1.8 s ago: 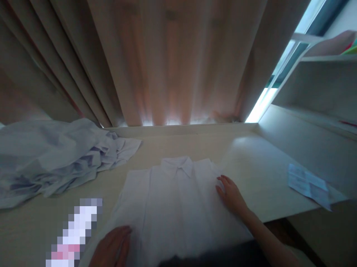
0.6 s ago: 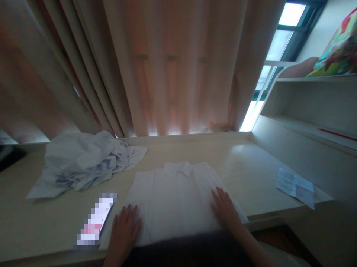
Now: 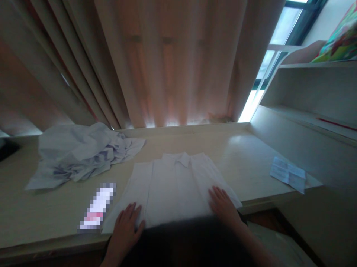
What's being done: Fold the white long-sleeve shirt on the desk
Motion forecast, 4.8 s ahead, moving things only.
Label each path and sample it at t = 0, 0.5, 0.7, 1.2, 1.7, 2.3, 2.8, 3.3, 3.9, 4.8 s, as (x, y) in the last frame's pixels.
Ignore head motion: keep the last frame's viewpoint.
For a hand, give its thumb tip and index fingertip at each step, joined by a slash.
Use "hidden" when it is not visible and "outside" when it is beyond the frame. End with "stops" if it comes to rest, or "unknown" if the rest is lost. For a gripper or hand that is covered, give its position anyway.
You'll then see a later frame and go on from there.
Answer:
left hand: (139, 221)/(139, 207) (139, 220)/(138, 208) (133, 223)/(132, 210) (125, 217)/(123, 209) (152, 206)/(154, 196) (169, 189)/(168, 180) (176, 186)/(172, 177) (178, 190)/(178, 181) stops
right hand: (211, 202)/(208, 191) (211, 202)/(208, 192) (213, 203)/(211, 191) (218, 199)/(218, 191) (194, 197)/(191, 187) (180, 186)/(178, 177) (184, 181)/(183, 175) unknown

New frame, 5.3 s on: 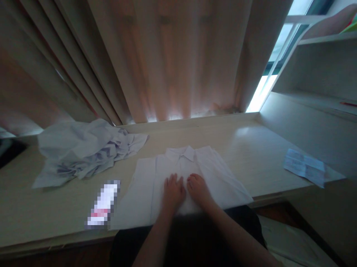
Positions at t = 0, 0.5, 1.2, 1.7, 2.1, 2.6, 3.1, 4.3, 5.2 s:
white long-sleeve collared shirt: (183, 183) (183, 183) (183, 183) (183, 183) (183, 183) (183, 183) (181, 173) stops
left hand: (182, 187)/(182, 178) (178, 203)/(177, 194) (180, 218)/(172, 199) (179, 213)/(173, 196) (180, 212)/(173, 195) (180, 190)/(177, 184) (181, 178)/(182, 174) (185, 177)/(186, 180) (159, 167)/(158, 170)
right hand: (189, 183)/(187, 181) (189, 192)/(188, 189) (189, 195)/(187, 189) (187, 192)/(187, 188) (187, 192)/(187, 187) (186, 180)/(186, 179) (184, 175)/(186, 177) (185, 174)/(188, 179) (203, 161)/(205, 161)

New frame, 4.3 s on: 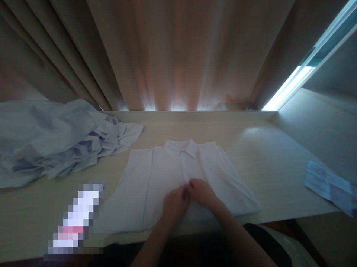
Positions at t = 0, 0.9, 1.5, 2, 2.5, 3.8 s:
left hand: (188, 191)/(188, 192) (155, 175)/(154, 177) (147, 181)/(147, 179) (149, 184)/(147, 188) (145, 187)/(144, 189) (145, 180)/(144, 184)
right hand: (188, 185)/(190, 191) (211, 170)/(213, 170) (220, 163)/(221, 161) (209, 177)/(212, 179) (213, 174)/(214, 177) (214, 173)/(216, 175)

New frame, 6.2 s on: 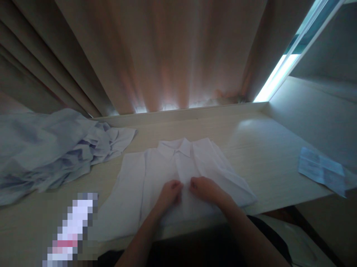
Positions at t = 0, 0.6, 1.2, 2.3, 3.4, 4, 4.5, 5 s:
left hand: (182, 184)/(182, 191) (176, 181)/(177, 185) (139, 180)/(139, 182) (112, 185)/(109, 183) (183, 193)/(180, 197) (179, 195)/(179, 199) (181, 196)/(180, 199) (183, 196)/(180, 200)
right hand: (192, 186)/(194, 189) (192, 189)/(194, 191) (211, 169)/(210, 164) (210, 170)/(210, 167) (217, 165)/(217, 161) (219, 162)/(219, 165) (216, 163)/(217, 162) (216, 162)/(216, 162)

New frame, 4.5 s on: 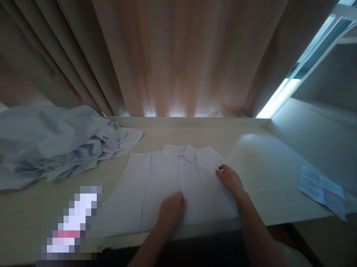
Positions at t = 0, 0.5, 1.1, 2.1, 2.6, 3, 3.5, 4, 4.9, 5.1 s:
white long-sleeve collared shirt: (178, 188) (179, 188) (179, 187) (179, 187) (179, 187) (179, 187) (178, 189) (179, 189) (183, 199) (184, 198)
left hand: (183, 200)/(182, 204) (185, 200)/(181, 204) (185, 201)/(181, 206) (180, 195)/(180, 197) (152, 189)/(149, 181) unknown
right hand: (219, 171)/(219, 171) (219, 170)/(219, 171) (219, 169)/(218, 170) (218, 169)/(218, 168) (206, 176)/(205, 174) (210, 179)/(210, 175) (246, 206)/(234, 202) (250, 222)/(238, 213) (262, 231)/(249, 222) (264, 232)/(249, 225)

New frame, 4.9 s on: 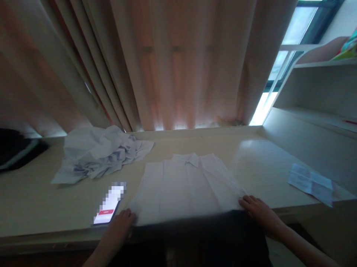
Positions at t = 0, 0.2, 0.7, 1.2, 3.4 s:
left hand: (124, 225)/(135, 219) (126, 225)/(135, 219) (123, 217)/(132, 212) (129, 231)/(141, 218) unknown
right hand: (249, 210)/(239, 205) (251, 211)/(240, 207) (251, 197)/(246, 193) (254, 209)/(248, 207) (250, 145)/(248, 148)

